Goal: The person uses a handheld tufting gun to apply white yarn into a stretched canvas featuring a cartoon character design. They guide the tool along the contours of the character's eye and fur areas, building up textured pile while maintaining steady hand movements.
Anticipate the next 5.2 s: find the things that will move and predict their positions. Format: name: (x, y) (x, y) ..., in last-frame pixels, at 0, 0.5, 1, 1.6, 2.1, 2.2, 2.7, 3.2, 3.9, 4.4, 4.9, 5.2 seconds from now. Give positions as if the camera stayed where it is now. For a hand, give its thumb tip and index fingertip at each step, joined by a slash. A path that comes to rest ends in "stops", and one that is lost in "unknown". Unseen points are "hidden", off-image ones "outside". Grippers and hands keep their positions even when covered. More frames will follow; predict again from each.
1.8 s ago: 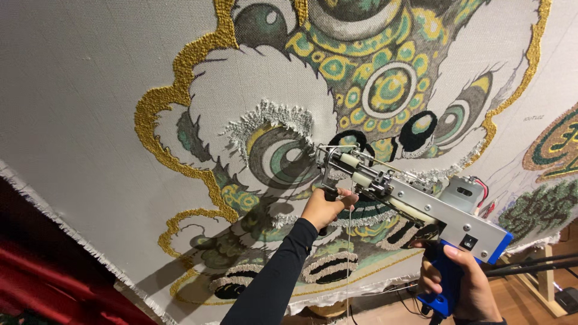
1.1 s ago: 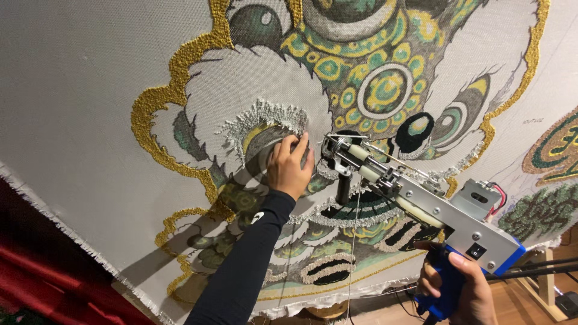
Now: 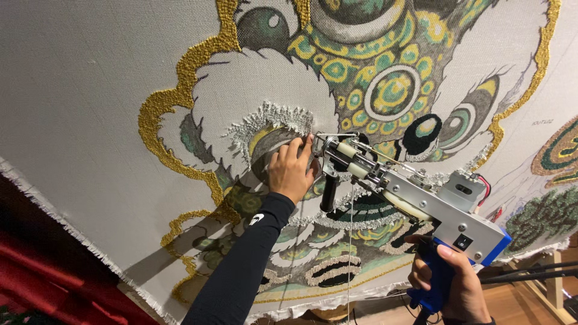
silver and blue tufting gun: (415, 197) (410, 195) (404, 194) (378, 185) (374, 183) (372, 182) (376, 180) (377, 178) (398, 177) (423, 192) (407, 202) (410, 201)
left hand: (311, 171)/(309, 136) (308, 174)/(306, 147) (312, 174)/(310, 174) (324, 180)/(315, 187) (304, 171)/(295, 170) (304, 171)/(295, 170) (304, 167)/(296, 167) (304, 164)/(295, 163) (336, 167)/(333, 162) (353, 184)/(355, 188) (352, 195)/(351, 196) (352, 194)/(350, 191)
right hand: (442, 249)/(409, 241) (436, 246)/(404, 240) (423, 241)/(399, 238) (380, 229)/(384, 228) (375, 229)/(374, 226) (374, 228)/(372, 224) (372, 221)/(375, 232) (373, 220)/(372, 230) (411, 228)/(389, 221) (457, 249)/(417, 237) (438, 253)/(404, 245) (438, 252)/(405, 246)

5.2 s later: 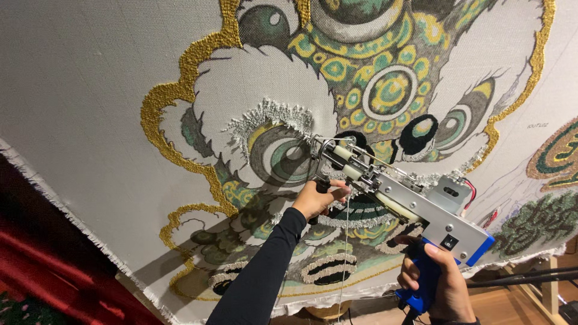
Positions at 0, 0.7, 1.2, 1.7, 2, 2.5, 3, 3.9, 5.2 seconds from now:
silver and blue tufting gun: (404, 199) (383, 181) (377, 173) (382, 168) (388, 166) (412, 182) (420, 193) (429, 194) (386, 188)
left hand: (347, 191)/(346, 188) (325, 167)/(311, 176) (318, 157)/(304, 166) (321, 152)/(310, 160) (326, 151)/(305, 157) (349, 170)/(348, 169) (360, 179)/(360, 183) (361, 186)/(361, 188) (335, 176)/(331, 176)
right hand: (429, 248)/(398, 242) (387, 220)/(384, 225) (376, 213)/(369, 221) (384, 208)/(371, 217) (394, 207)/(375, 213) (432, 236)/(401, 225) (439, 253)/(408, 236) (457, 254)/(423, 243) (397, 236)/(380, 230)

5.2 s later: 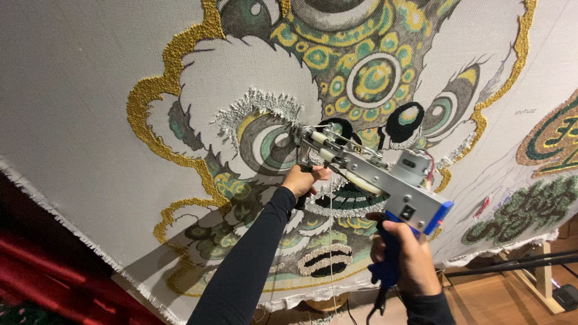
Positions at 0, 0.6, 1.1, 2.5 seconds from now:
silver and blue tufting gun: (377, 179) (365, 178) (365, 173) (394, 165)
left hand: (328, 169)/(325, 170) (316, 158)/(317, 162) (316, 156)/(315, 161) (341, 160)/(338, 151)
right hand: (388, 224)/(372, 219) (361, 217)/(361, 222) (365, 215)/(358, 215) (411, 213)/(385, 207)

